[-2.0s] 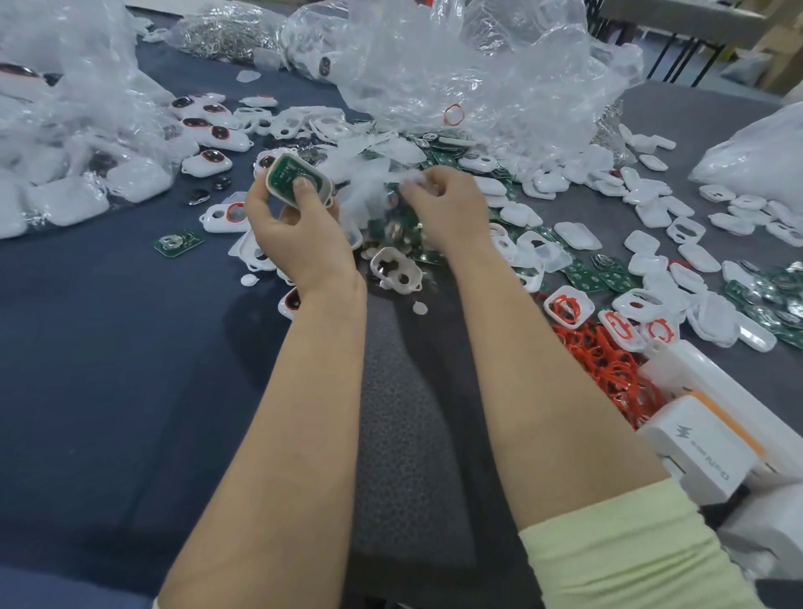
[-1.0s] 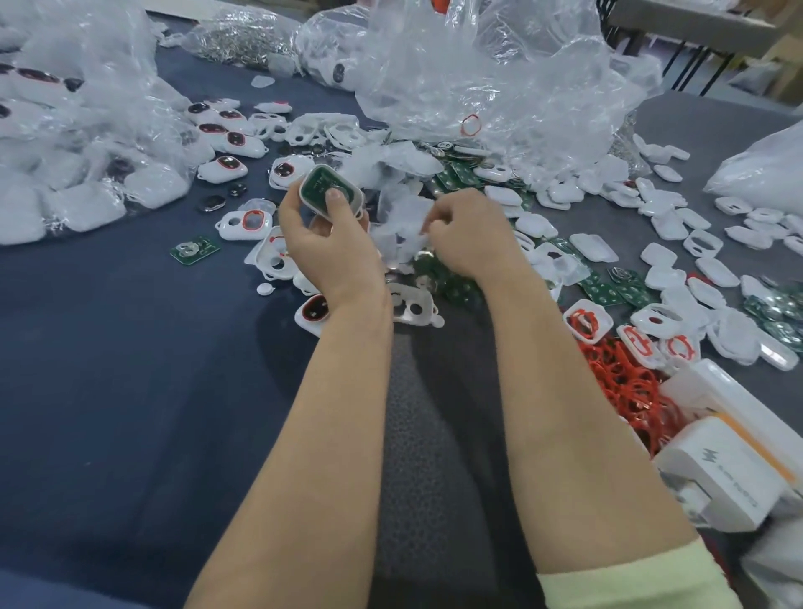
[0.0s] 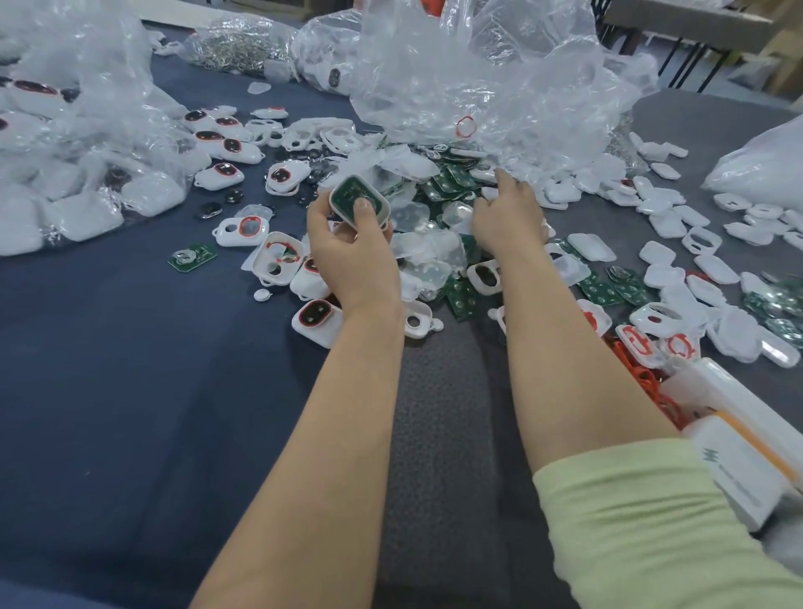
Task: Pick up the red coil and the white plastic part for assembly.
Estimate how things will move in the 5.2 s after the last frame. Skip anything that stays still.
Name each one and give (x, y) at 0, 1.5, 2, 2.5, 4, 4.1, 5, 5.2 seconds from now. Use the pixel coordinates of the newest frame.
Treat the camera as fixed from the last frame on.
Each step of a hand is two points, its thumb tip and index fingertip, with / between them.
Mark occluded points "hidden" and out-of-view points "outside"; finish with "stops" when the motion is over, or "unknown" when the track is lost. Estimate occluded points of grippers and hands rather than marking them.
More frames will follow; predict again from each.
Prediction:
white device shell with green circuit board: (359, 202) (437, 225) (442, 226) (442, 221) (419, 219) (420, 219) (418, 215) (426, 213)
white plastic back cover: hidden (499, 224) (481, 236) (472, 240) (486, 258) (484, 258) (448, 214) (438, 214)
left hand: (360, 202)/(341, 190) (440, 225)/(433, 213) (420, 222)/(435, 214) (426, 225)/(435, 210) (426, 217)/(411, 205) (424, 215)/(411, 206) (404, 218)/(410, 201) (406, 219)/(419, 202)
right hand: (485, 202)/(498, 172) (493, 227)/(502, 213) (448, 227)/(462, 217) (446, 233)/(458, 229) (473, 255)/(504, 242) (473, 257)/(506, 244) (436, 234)/(461, 198) (429, 233)/(454, 204)

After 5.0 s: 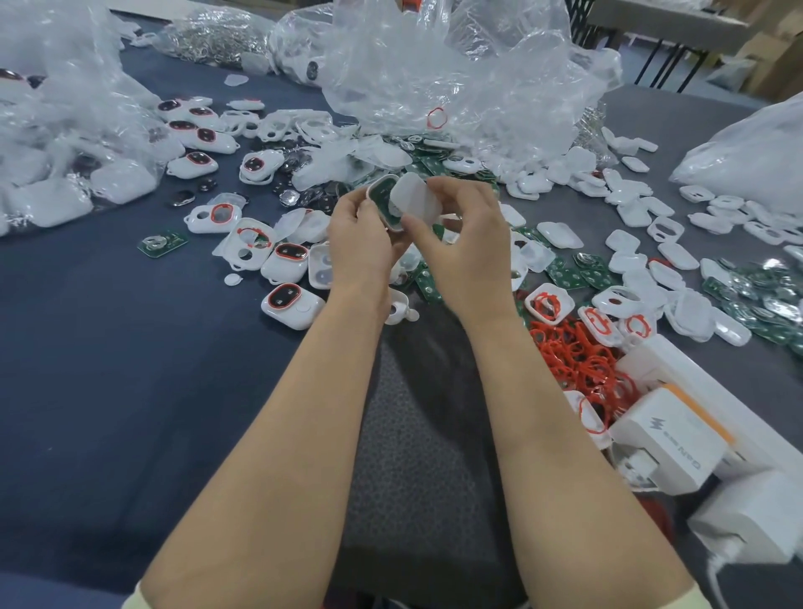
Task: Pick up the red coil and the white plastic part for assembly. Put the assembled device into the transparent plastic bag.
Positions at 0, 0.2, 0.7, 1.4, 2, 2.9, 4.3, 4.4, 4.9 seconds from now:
white device shell with green circuit board: (386, 201) (394, 198) (403, 205) (395, 201) (427, 204) (436, 209) stops
white plastic back cover: (414, 198) (405, 199) (410, 203) (397, 198) (427, 200) (436, 207) hidden hidden hidden
left hand: (373, 204)/(378, 187) (375, 205)/(388, 188) (384, 199)/(398, 188) (392, 201)/(388, 182) (424, 216)/(416, 193) (418, 214)/(426, 194) (414, 214)/(423, 197) (421, 214)/(428, 193) (417, 213)/(420, 202)
right hand: (403, 218)/(427, 183) (396, 217)/(422, 190) (400, 209)/(426, 194) (400, 218)/(409, 196) (435, 213)/(436, 216) (449, 209)/(438, 203) (437, 216)/(439, 184) (437, 214)/(447, 194) (427, 222)/(428, 213)

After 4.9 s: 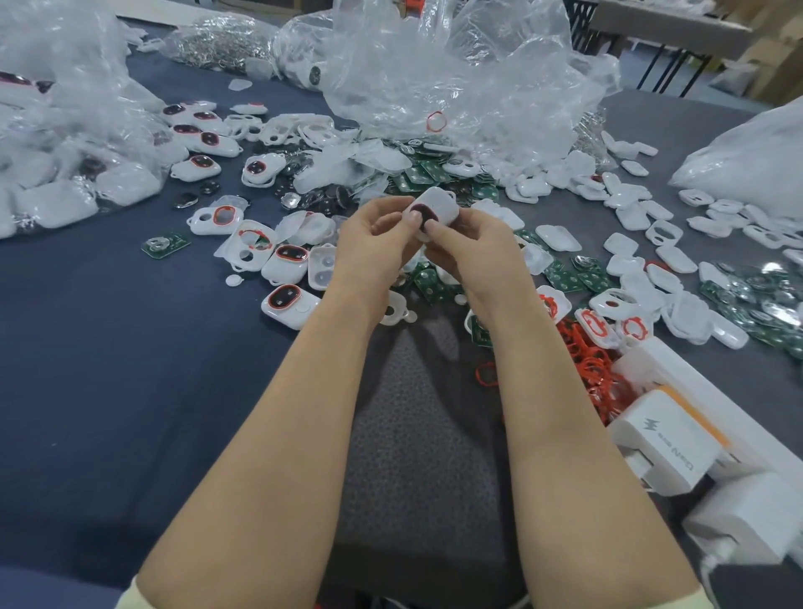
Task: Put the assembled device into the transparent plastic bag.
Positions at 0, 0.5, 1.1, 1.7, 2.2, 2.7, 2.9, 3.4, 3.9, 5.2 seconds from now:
white device shell with green circuit board: (432, 210) (436, 208) (432, 213) (430, 212) (429, 233) (430, 214) (423, 212) (424, 213) stops
left hand: (414, 216)/(417, 206) (413, 209)/(415, 201) (405, 209)/(423, 194) (414, 210)/(423, 195) (421, 226)/(426, 225) (394, 198)/(399, 195) (411, 210)/(407, 204) (409, 214)/(410, 204) (424, 203)/(414, 185) (426, 213)/(422, 209)
right hand: (424, 225)/(426, 216) (421, 219)/(435, 210) (449, 203)/(436, 201) (428, 220)/(440, 205) (429, 226)/(430, 229) (438, 221)/(446, 200) (429, 219)/(442, 192) (420, 229)/(427, 214) (429, 221)/(427, 188) (445, 219)/(435, 196)

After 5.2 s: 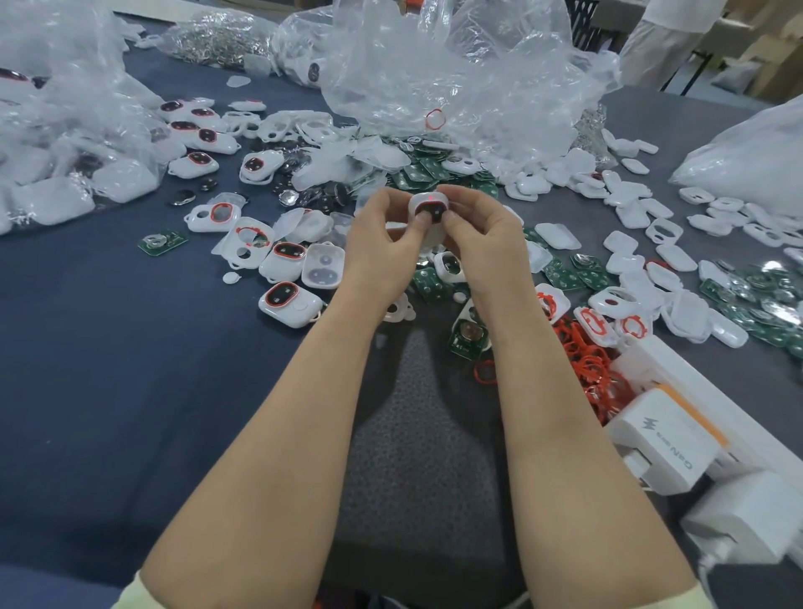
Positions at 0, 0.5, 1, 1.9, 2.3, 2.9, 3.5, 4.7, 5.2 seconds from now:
white device shell with green circuit board: (429, 211) (438, 207) (438, 212) (438, 212) (443, 214) (438, 212) (433, 211) (29, 84) (29, 84)
left hand: (425, 210)/(421, 206) (425, 212)/(433, 199) (437, 226)/(437, 191) (433, 226)/(435, 194) (439, 221)/(442, 197) (438, 220)/(439, 192) (430, 226)/(432, 191) (68, 144)/(69, 133) (171, 178)/(173, 158)
right hand: (444, 216)/(435, 194) (441, 209)/(438, 205) (447, 209)/(440, 204) (432, 214)/(438, 207) (432, 214)/(443, 208) (439, 210)/(440, 203) (458, 196)/(427, 195) (191, 142)/(166, 125) (251, 202)/(248, 193)

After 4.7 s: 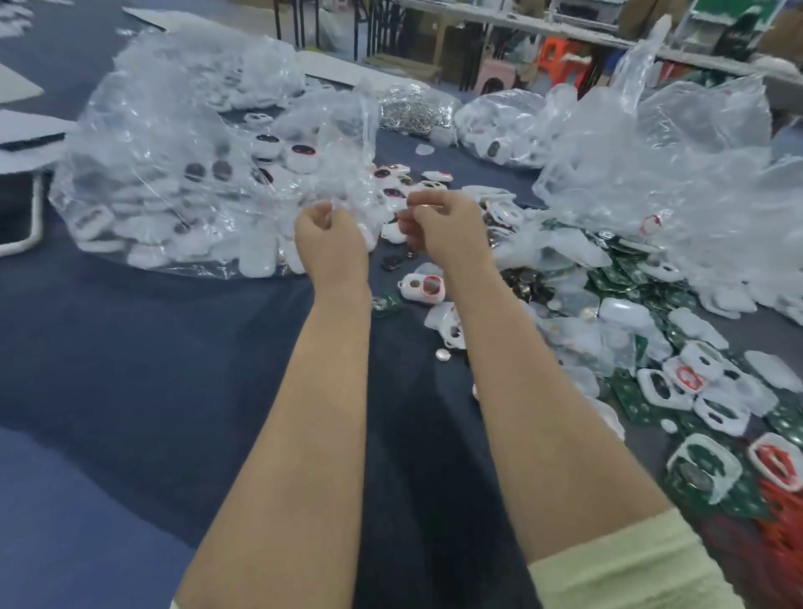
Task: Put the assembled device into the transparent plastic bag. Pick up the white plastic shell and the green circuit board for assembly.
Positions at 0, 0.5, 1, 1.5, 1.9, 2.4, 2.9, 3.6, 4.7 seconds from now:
white front shell with holes: hidden hidden hidden (582, 412) (684, 348) (648, 332) (639, 333) (653, 330) (650, 334)
red oval ring: (689, 377) (689, 377) (689, 377) (689, 377) (689, 377) hidden hidden (665, 344) (661, 348)
white shell with red ring: (454, 326) (454, 326) (499, 315) (472, 296) (453, 283) stops
left hand: (340, 217)/(337, 205) (406, 254)/(411, 237) (416, 252)/(419, 234) (508, 271)/(522, 259) (698, 344)/(687, 340) (638, 320)/(637, 324) (627, 327)/(630, 326) (653, 335)/(655, 333) (645, 335)/(651, 336)
right hand: (426, 223)/(411, 207) (468, 285)/(461, 274) (488, 280)/(493, 255) (574, 435)/(593, 411) (703, 343)/(719, 323) (696, 368)/(689, 355) (713, 357)/(701, 365) (674, 335)/(667, 335) (673, 339)/(665, 342)

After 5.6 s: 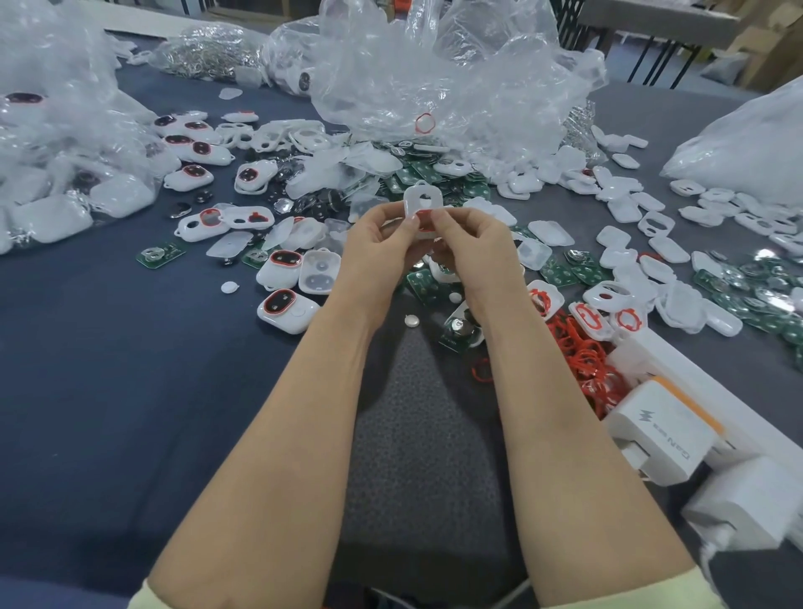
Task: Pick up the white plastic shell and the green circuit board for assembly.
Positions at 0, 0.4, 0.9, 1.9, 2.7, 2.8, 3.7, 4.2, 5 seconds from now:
white front shell with holes: (423, 208) (428, 208) (283, 190) (395, 216) (408, 201) (411, 201) (415, 209) (417, 215) (416, 218)
red oval ring: (424, 219) (426, 219) (296, 190) (399, 228) hidden hidden hidden (415, 203) (410, 207)
black oval faceplate: hidden hidden hidden (421, 203) (406, 213) (408, 215) (406, 219) (415, 203) (412, 207)
left hand: (414, 218)/(418, 209) (416, 219)/(421, 210) (268, 183)/(275, 193) (386, 213)/(380, 213) (399, 216)/(406, 201) (400, 217)/(409, 202) (395, 222)/(396, 214) (379, 225)/(385, 189) (410, 215)/(407, 202)
right hand: (432, 212)/(427, 217) (429, 206)/(433, 221) (340, 210)/(325, 205) (428, 207)/(427, 194) (411, 214)/(419, 208) (413, 215)/(417, 211) (409, 215)/(423, 219) (426, 208)/(428, 197) (425, 203)/(427, 202)

